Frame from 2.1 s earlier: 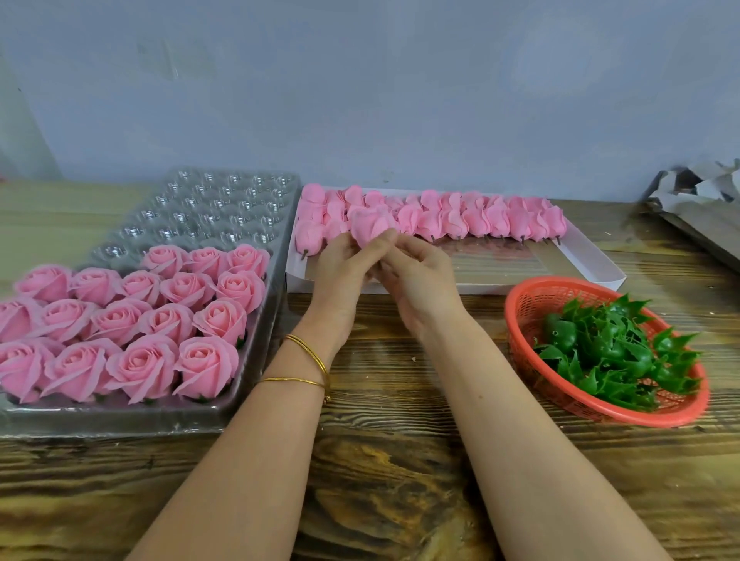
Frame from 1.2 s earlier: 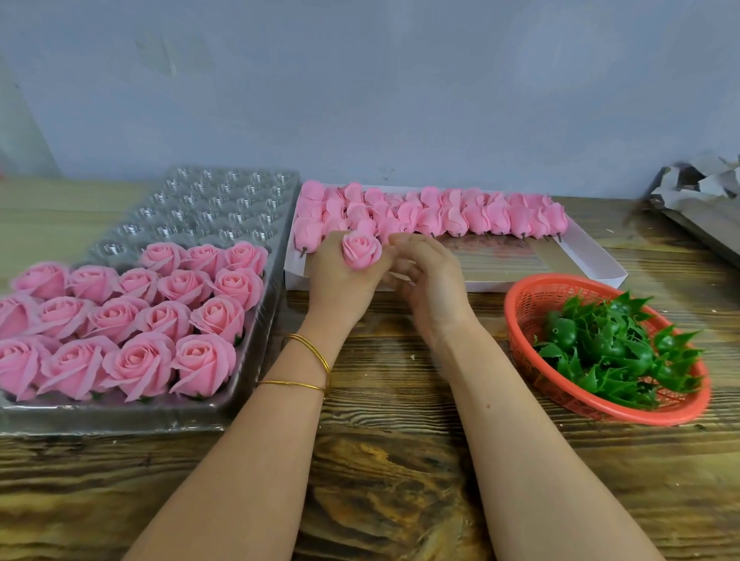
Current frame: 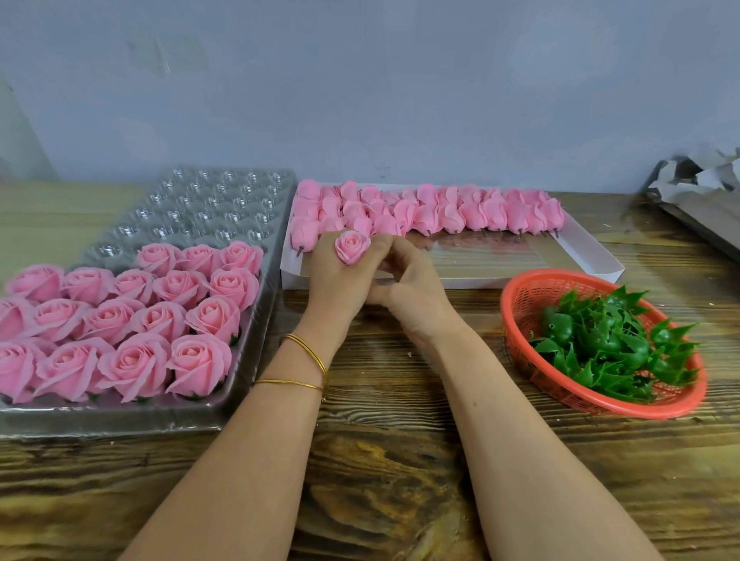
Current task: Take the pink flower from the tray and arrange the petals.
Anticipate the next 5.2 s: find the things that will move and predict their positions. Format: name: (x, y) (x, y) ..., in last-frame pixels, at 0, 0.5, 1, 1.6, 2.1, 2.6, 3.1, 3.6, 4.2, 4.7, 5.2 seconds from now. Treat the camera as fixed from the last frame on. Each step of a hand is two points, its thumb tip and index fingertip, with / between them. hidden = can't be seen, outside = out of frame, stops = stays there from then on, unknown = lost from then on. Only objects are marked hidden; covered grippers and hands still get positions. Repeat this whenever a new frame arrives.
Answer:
left hand: (389, 238)/(382, 250) (395, 249)/(389, 248) (394, 243)/(394, 247) (395, 242)/(396, 240) (386, 233)/(395, 245) (392, 238)/(391, 241) (394, 239)/(386, 253) (385, 230)/(386, 258) (388, 233)/(391, 252) (375, 218)/(377, 260) (384, 231)/(383, 258)
right hand: (357, 297)/(358, 255) (362, 288)/(370, 241) (357, 292)/(362, 245) (354, 285)/(356, 245) (350, 287)/(360, 247) (352, 282)/(351, 242) (349, 285)/(358, 241) (353, 284)/(356, 246) (355, 282)/(360, 242) (347, 283)/(356, 242) (357, 281)/(358, 241)

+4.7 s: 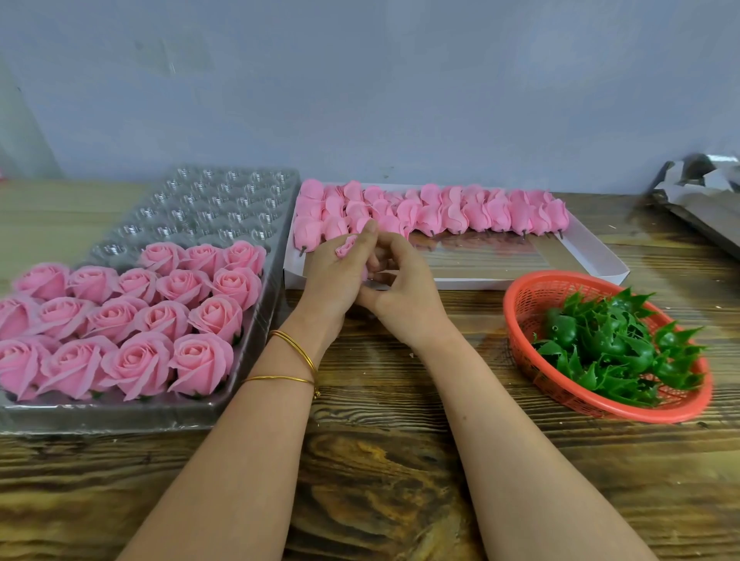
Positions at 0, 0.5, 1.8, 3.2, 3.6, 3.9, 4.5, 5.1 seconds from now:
left hand: (377, 218)/(379, 260) (387, 232)/(386, 259) (391, 235)/(387, 257) (378, 219)/(375, 249) (398, 227)/(388, 255) (395, 232)/(386, 259) (378, 211)/(381, 259) (387, 226)/(383, 260)
right hand: (349, 283)/(359, 242) (359, 281)/(360, 241) (374, 243)/(379, 231) (361, 285)/(360, 261) (360, 282)/(362, 255) (357, 288)/(345, 253) (355, 287)/(359, 260) (357, 284)/(347, 251)

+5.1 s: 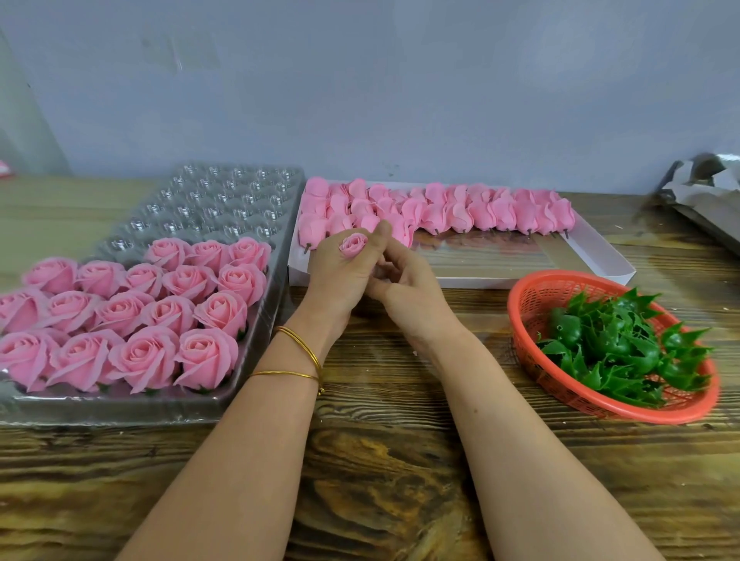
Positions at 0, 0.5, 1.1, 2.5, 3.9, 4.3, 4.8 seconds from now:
pink artificial rose head: (353, 244) (355, 243) (353, 242) (346, 242) (364, 258) (366, 257) (359, 248)
left hand: (392, 224)/(387, 258) (398, 222)/(395, 251) (383, 214)/(386, 256) (381, 217)/(376, 256) (398, 238)/(394, 265) (400, 239)/(388, 270) (379, 229)/(374, 259)
right hand: (361, 282)/(351, 249) (364, 281)/(358, 252) (358, 282)/(360, 251) (354, 276)/(349, 263) (365, 245)/(383, 243) (365, 251)/(380, 246) (393, 270)/(382, 250)

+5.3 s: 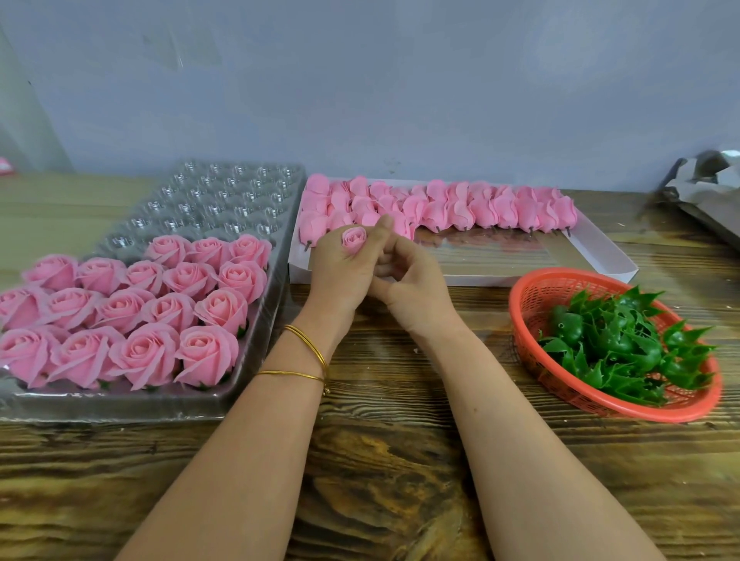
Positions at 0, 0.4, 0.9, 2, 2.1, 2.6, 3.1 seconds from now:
pink artificial rose head: (354, 239) (352, 238) (350, 238) (354, 237) (353, 237) (369, 247) (367, 257)
left hand: (396, 216)/(396, 245) (392, 227)/(394, 240) (395, 228)/(399, 244) (397, 227)/(392, 239) (397, 227)/(394, 240) (399, 237)/(389, 257) (403, 244)/(398, 259)
right hand: (360, 279)/(361, 250) (363, 278)/(351, 262) (354, 283)/(356, 253) (362, 276)/(356, 253) (361, 278)/(353, 253) (379, 231)/(383, 244) (370, 244)/(380, 247)

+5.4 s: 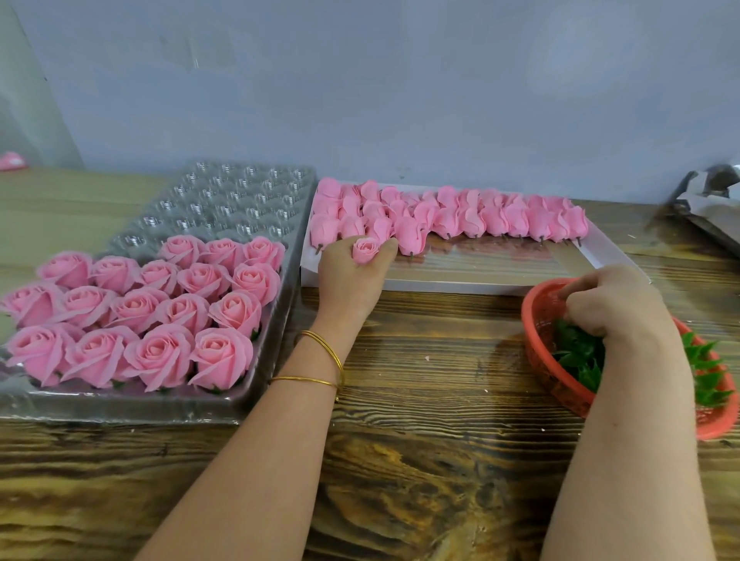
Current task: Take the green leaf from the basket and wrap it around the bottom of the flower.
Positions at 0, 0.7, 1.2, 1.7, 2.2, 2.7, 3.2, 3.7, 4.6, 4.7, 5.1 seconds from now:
pink artificial rose head: hidden hidden (365, 249) (365, 250) (365, 249) (364, 248) (352, 244) (345, 245) (367, 252) stops
green plastic leaf calyx: hidden hidden hidden hidden (627, 227) (440, 252) (408, 270) (398, 278) (388, 278) stops

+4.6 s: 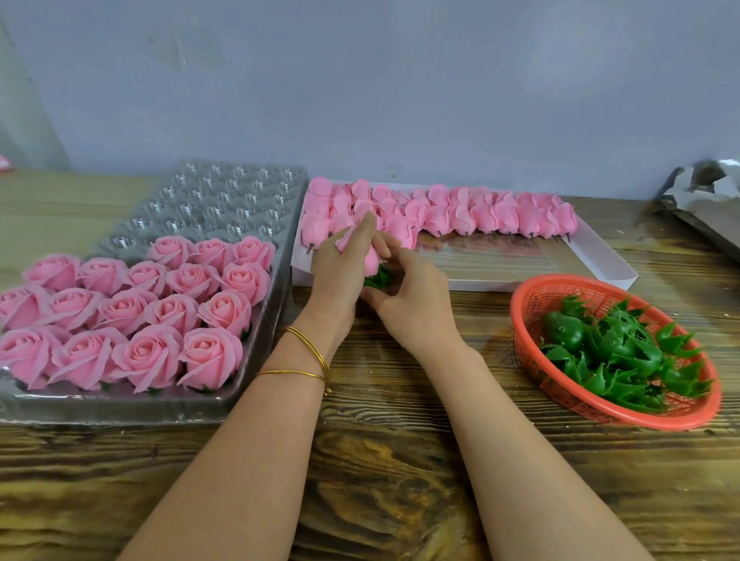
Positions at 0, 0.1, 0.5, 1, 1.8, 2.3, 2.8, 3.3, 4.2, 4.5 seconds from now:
left hand: (375, 216)/(386, 257) (377, 217)/(386, 257) (374, 217)/(390, 255) (367, 212)/(392, 243) (374, 215)/(396, 247) (373, 214)/(395, 248) (375, 217)/(394, 251) (376, 218)/(395, 250) (368, 211)/(393, 241) (374, 215)/(397, 232)
right hand: (361, 287)/(372, 236) (362, 286)/(370, 235) (363, 289)/(370, 243) (360, 292)/(375, 255) (364, 287)/(371, 248) (364, 285)/(371, 233) (363, 283)/(369, 253) (363, 280)/(368, 258) (371, 269)/(367, 260) (368, 273)/(358, 256)

